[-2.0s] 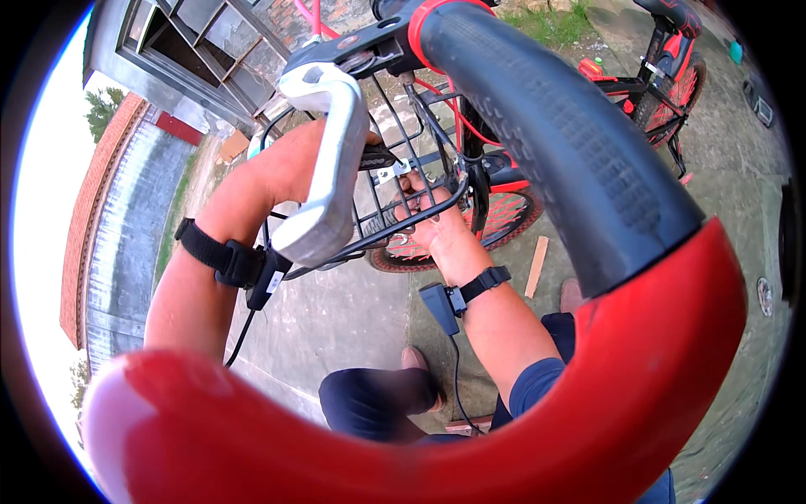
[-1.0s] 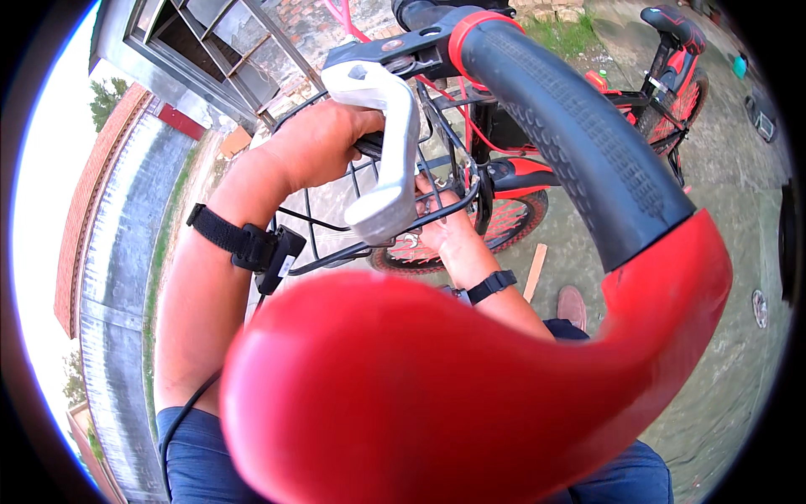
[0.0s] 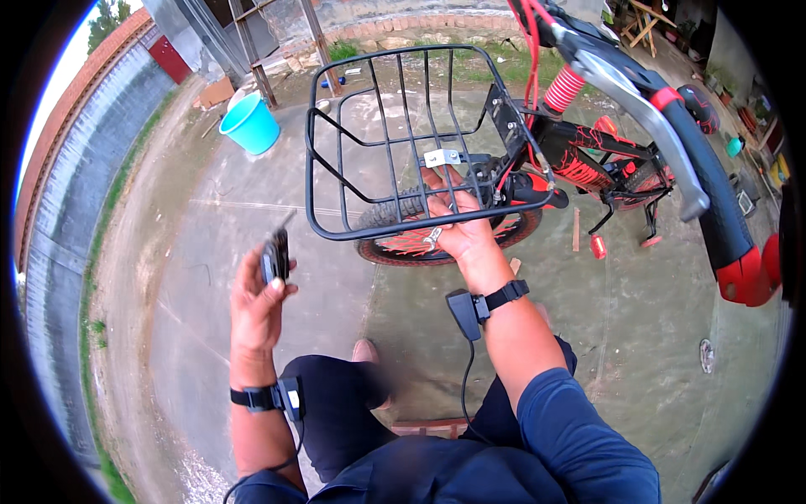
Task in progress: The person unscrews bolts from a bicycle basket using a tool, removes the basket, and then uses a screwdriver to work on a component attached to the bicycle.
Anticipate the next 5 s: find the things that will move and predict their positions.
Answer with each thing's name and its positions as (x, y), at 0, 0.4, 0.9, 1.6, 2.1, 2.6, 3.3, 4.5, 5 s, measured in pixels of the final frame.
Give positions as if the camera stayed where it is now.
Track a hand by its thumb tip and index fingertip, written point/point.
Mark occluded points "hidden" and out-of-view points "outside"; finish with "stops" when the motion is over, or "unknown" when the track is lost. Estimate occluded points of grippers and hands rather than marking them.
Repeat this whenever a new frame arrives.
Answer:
black folding hex key multi-tool: (276, 258) (297, 294) (309, 297) (308, 299) (320, 279) (335, 257) (307, 208) (290, 178) (303, 201)
small silver open-end wrench: (437, 232) (443, 220) (446, 220) (443, 216) (449, 209) (444, 210) (434, 226) (525, 179) (527, 181)
black wire bicycle basket: (409, 145) (403, 146) (406, 147) (407, 144) (409, 149) (413, 150) (428, 157) (408, 198) (420, 198)
left hand: (281, 282)/(267, 245) (297, 307)/(295, 286) (305, 305)/(307, 288) (304, 305)/(306, 292) (316, 289)/(320, 268) (328, 269)/(330, 239) (284, 193)/(305, 186) (286, 159)/(298, 148) (305, 178)/(312, 175)
right hand: (449, 176)/(441, 160) (455, 182)/(443, 158) (457, 183)/(443, 161) (459, 173)/(441, 154) (457, 174)/(439, 163) (455, 170)/(447, 165) (448, 166)/(443, 163) (493, 180)/(495, 168) (499, 179)/(497, 170)

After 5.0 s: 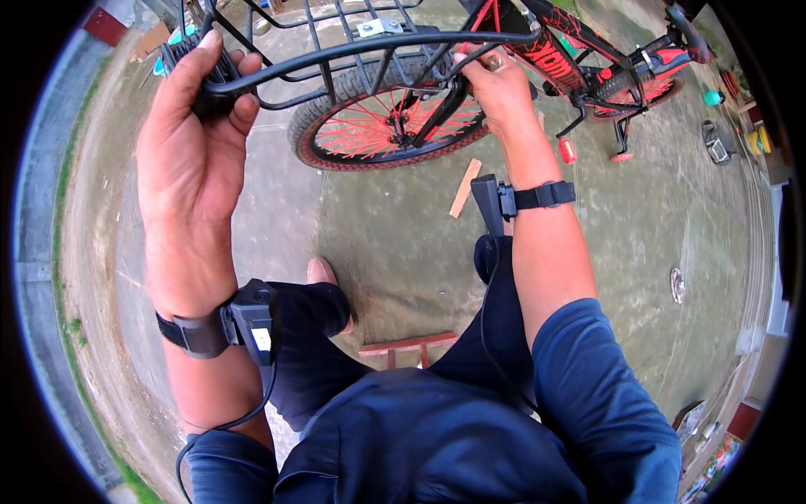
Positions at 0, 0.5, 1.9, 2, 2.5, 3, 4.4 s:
black folding hex key multi-tool: (204, 76) (204, 72) (204, 80) (207, 79) (203, 67) (218, 75) (189, 167)
small silver open-end wrench: (492, 62) hidden (514, 74) (517, 74) (519, 68) (509, 73) (419, 151)
black wire bicycle basket: (353, 38) (353, 14) (354, 71) (357, 72) (349, 71) (348, 78) (331, 64)
left hand: (204, 44)/(218, 45) (209, 46)/(216, 51) (194, 56)/(215, 48) (197, 58)/(217, 50) (191, 48)/(209, 43) (197, 49)/(210, 43) (161, 154)/(191, 142)
right hand: (458, 56)/(456, 50) (478, 48)/(475, 51) outside outside outside outside (421, 94)/(394, 109)

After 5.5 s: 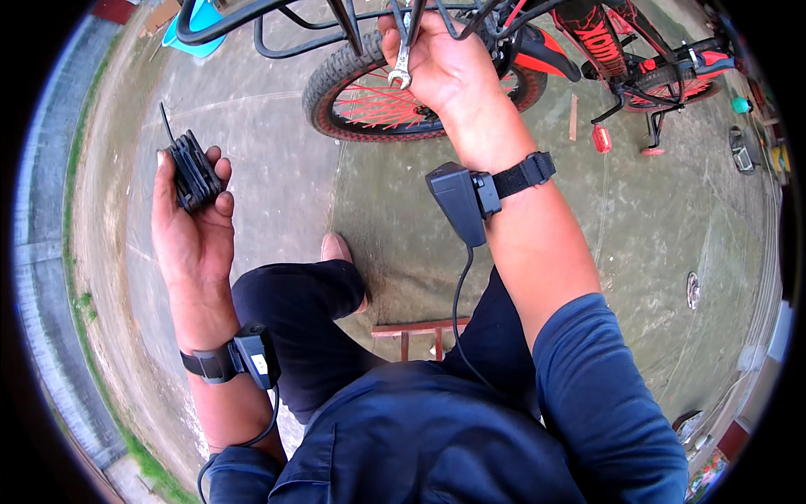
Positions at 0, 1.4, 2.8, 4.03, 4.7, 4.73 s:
black folding hex key multi-tool: (193, 171) (253, 176) (394, 70) outside outside outside
small silver open-end wrench: (407, 45) (435, 43) (431, 35) (410, 47) hidden hidden
left hand: (161, 159)/(191, 144) (240, 160)/(257, 157) (420, 63)/(427, 62) outside outside outside
right hand: (415, 6)/(398, 11) (443, 9)/(417, 8) (429, 2)/(405, 4) (411, 16)/(404, 17) (403, 24)/(393, 25) (404, 23)/(395, 24)

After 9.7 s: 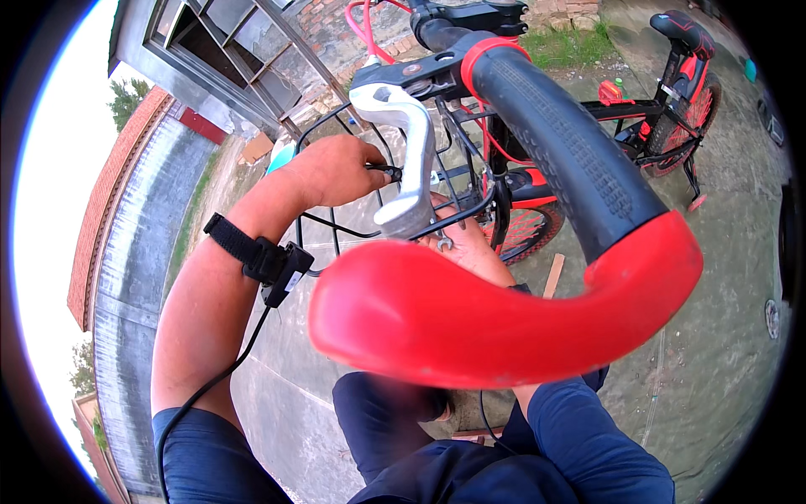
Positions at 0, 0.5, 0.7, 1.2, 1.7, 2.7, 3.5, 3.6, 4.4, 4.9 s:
black folding hex key multi-tool: (384, 171) (387, 167) (385, 166) (385, 164) (384, 160) (382, 153) (376, 149) hidden hidden hidden
left hand: (384, 179)/(373, 172) (387, 174)/(374, 171) (385, 173)/(370, 172) (385, 173)/(373, 169) (385, 170)/(377, 171) (370, 164)/(373, 145) (381, 163)/(391, 134) (390, 160)/(400, 133) (396, 152)/(388, 142) (401, 175)/(408, 151)

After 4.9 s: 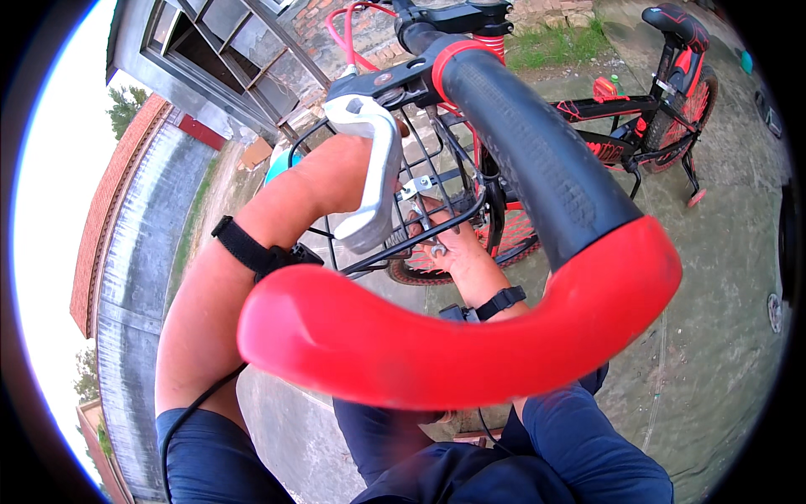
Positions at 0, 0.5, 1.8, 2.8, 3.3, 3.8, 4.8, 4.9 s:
black folding hex key multi-tool: hidden hidden hidden (375, 147) (374, 161) (380, 130) (352, 333) (367, 335)
small silver open-end wrench: (429, 228) (424, 232) (432, 228) (439, 221) (428, 229) (445, 248) (482, 273) (499, 281)
left hand: (394, 180)/(400, 156) (377, 189)/(384, 178) (362, 182)/(378, 171) (369, 172)/(381, 150) (360, 167)/(375, 157) (367, 134)/(378, 108) (338, 333)/(353, 323) (353, 332)/(367, 324)
right hand: (429, 196)/(420, 204) (428, 202)/(420, 206) (428, 200)/(423, 207) (426, 199)/(421, 205) (417, 199)/(412, 208) (428, 198)/(421, 201) (473, 250)/(467, 242) (491, 256)/(486, 247)

